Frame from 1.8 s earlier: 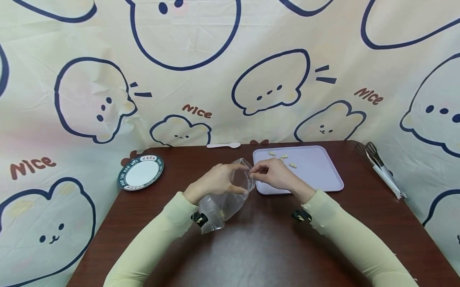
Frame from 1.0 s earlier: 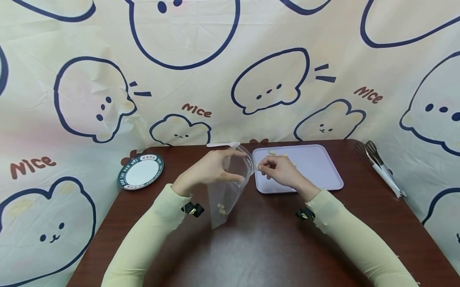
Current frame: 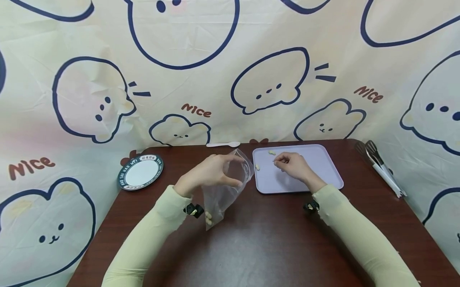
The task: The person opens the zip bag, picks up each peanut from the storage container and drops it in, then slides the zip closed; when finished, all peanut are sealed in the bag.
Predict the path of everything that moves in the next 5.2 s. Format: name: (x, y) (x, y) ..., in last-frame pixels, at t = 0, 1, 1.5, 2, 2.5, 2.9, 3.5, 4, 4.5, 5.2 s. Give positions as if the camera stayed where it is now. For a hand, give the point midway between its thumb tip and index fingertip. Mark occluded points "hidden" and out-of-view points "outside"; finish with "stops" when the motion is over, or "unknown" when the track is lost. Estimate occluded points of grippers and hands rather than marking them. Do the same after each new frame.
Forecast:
peanut: hidden (291, 164) (291, 164) (281, 163) (266, 169) (254, 175) (246, 180) hidden hidden hidden
left hand: (239, 173) (245, 190) (244, 184) stops
right hand: (270, 162) (289, 163) (288, 165) (279, 165) (263, 171) (253, 177) (243, 182) (247, 177) (261, 164) (275, 164)

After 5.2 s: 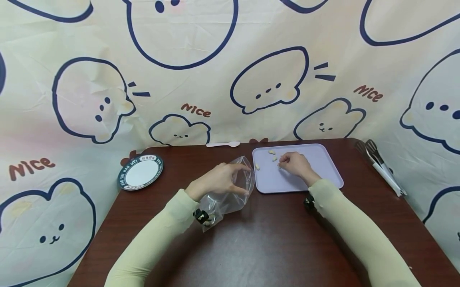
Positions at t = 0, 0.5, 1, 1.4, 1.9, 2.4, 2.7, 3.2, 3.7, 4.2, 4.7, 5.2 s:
peanut: (280, 164) (279, 164) (276, 165) (270, 166) (258, 172) (248, 179) hidden hidden hidden hidden hidden hidden
right hand: (275, 163) (276, 164) (275, 166) (267, 167) (256, 174) (246, 180) (245, 179) (256, 168) (262, 164) (256, 167) stops

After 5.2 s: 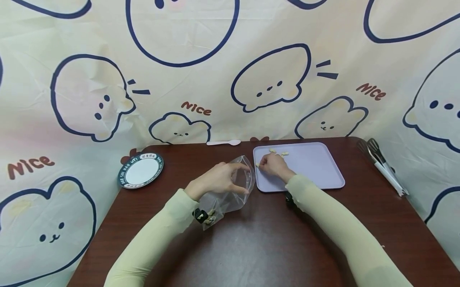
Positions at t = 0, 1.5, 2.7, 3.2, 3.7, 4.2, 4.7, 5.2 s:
right hand: (256, 167) (259, 168) (246, 176) (265, 159) (281, 154) (279, 158) stops

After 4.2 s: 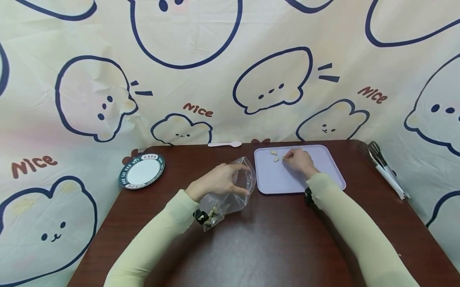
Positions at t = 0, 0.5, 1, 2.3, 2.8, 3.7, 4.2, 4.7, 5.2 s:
peanut: (283, 159) (283, 159) (281, 159) (251, 178) (247, 181) hidden hidden hidden hidden
right hand: (280, 159) (280, 160) (278, 161) (247, 180) (244, 182) (245, 182) (261, 166) (280, 156) (285, 156)

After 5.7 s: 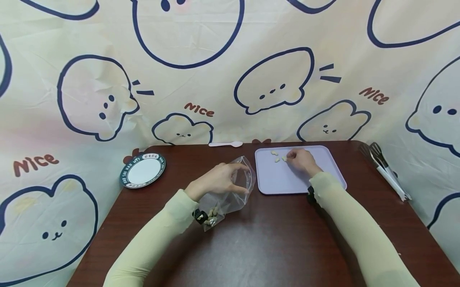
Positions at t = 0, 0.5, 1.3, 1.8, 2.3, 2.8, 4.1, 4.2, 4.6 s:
peanut: (285, 159) (282, 158) (281, 159) (279, 158) (268, 165) (253, 175) hidden hidden hidden
right hand: (283, 158) (279, 159) (280, 160) (276, 161) (265, 167) (252, 177) (260, 166) (263, 164) (271, 162)

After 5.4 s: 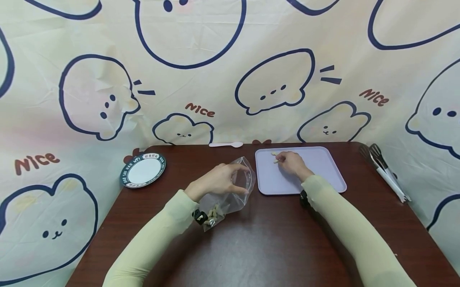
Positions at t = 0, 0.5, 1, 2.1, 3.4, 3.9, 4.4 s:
peanut: (276, 162) (275, 164) (274, 163) (252, 178) hidden hidden hidden
right hand: (273, 160) (272, 164) (272, 164) (249, 179) (260, 166) (274, 157) (274, 155)

